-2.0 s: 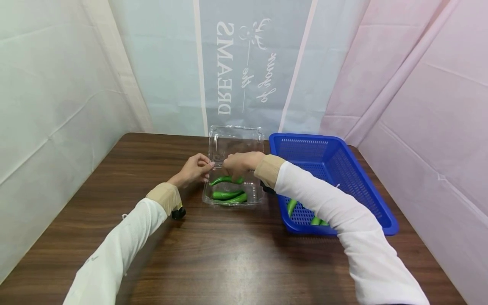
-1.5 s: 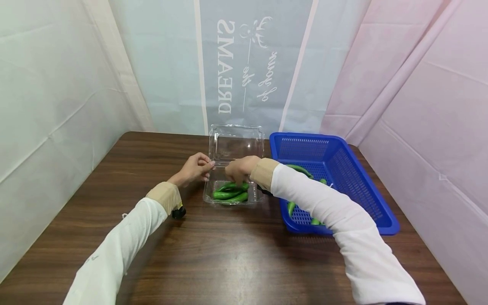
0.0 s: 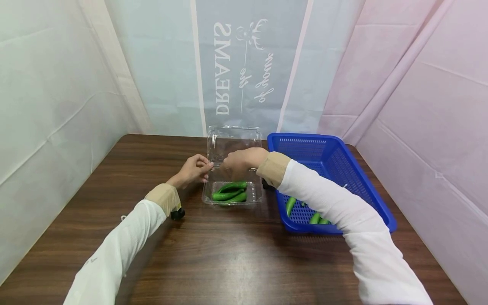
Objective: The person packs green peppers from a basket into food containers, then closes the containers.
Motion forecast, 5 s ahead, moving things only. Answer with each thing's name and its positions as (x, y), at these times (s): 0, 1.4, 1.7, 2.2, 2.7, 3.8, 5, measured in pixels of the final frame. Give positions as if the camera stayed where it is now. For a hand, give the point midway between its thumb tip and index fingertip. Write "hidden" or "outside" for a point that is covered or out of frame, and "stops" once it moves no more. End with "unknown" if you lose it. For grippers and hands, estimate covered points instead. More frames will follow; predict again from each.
long curved green pepper: (291, 205) (291, 205) (291, 205) (291, 205) (291, 205) (291, 204) (291, 178)
right hand: (233, 179) (288, 156) (295, 162) (295, 184) (297, 197) (299, 202) (304, 176)

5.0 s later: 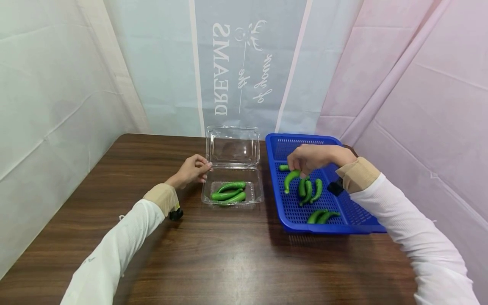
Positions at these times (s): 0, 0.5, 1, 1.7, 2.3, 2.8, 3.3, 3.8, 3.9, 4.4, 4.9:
long curved green pepper: (289, 179) (280, 173) (269, 170) (250, 172) (237, 182) (234, 188) (233, 191) (233, 190) (233, 190) (236, 187) (236, 187)
right hand: (302, 177) (294, 172) (287, 171) (267, 173) (253, 184) (251, 191) (249, 194) (249, 192) (250, 190) (257, 179) (278, 177)

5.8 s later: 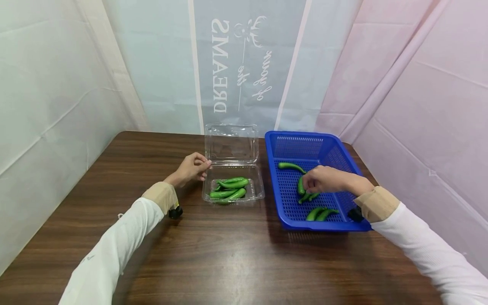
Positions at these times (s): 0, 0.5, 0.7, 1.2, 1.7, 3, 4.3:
plump green pepper: (325, 214) (325, 214) (325, 214) (325, 218) (320, 212) hidden (284, 168)
right hand: (312, 192) (330, 203) (333, 208) (338, 216) (334, 213) unknown

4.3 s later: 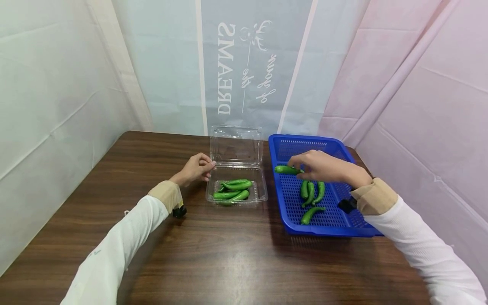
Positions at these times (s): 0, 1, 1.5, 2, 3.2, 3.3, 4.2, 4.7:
plump green pepper: (287, 170) (247, 168) (240, 179) (239, 188) (243, 194) stops
right hand: (297, 175) (256, 172) (250, 181) (248, 188) (263, 181) (265, 181) (290, 182) (305, 196)

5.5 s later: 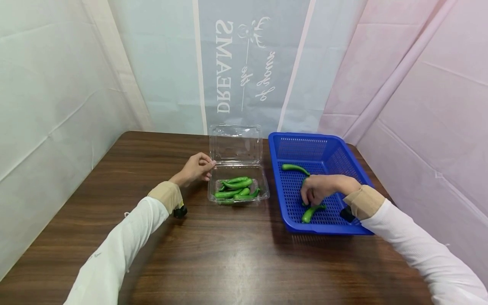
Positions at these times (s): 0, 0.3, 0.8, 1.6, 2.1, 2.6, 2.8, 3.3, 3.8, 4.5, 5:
thick tapered green pepper: (310, 213) (310, 213) (309, 214) (308, 201) (307, 184) (284, 169) (270, 168) (253, 174) (241, 176) (235, 183) (237, 187)
right hand: (316, 208) (321, 211) (321, 213) (320, 200) (319, 185) (297, 171) (283, 170) (264, 173) (253, 176) (248, 184) (254, 174)

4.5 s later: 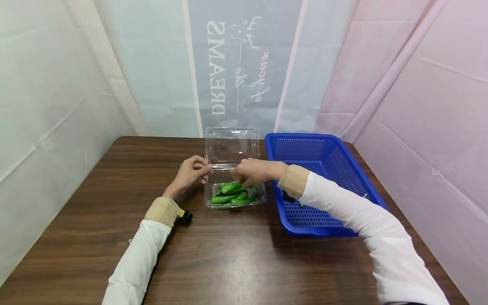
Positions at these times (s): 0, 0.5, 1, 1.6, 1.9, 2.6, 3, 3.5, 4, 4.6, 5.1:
short green pepper: (303, 188) (303, 188) (303, 188) (303, 188) (303, 188) (302, 190) (300, 188) (299, 188) (299, 180) (293, 170) (277, 165)
right hand: (245, 187) (250, 177) (276, 165) (303, 175) (305, 177) (309, 189) (306, 190) (306, 189) (305, 183) (300, 173) (285, 169)

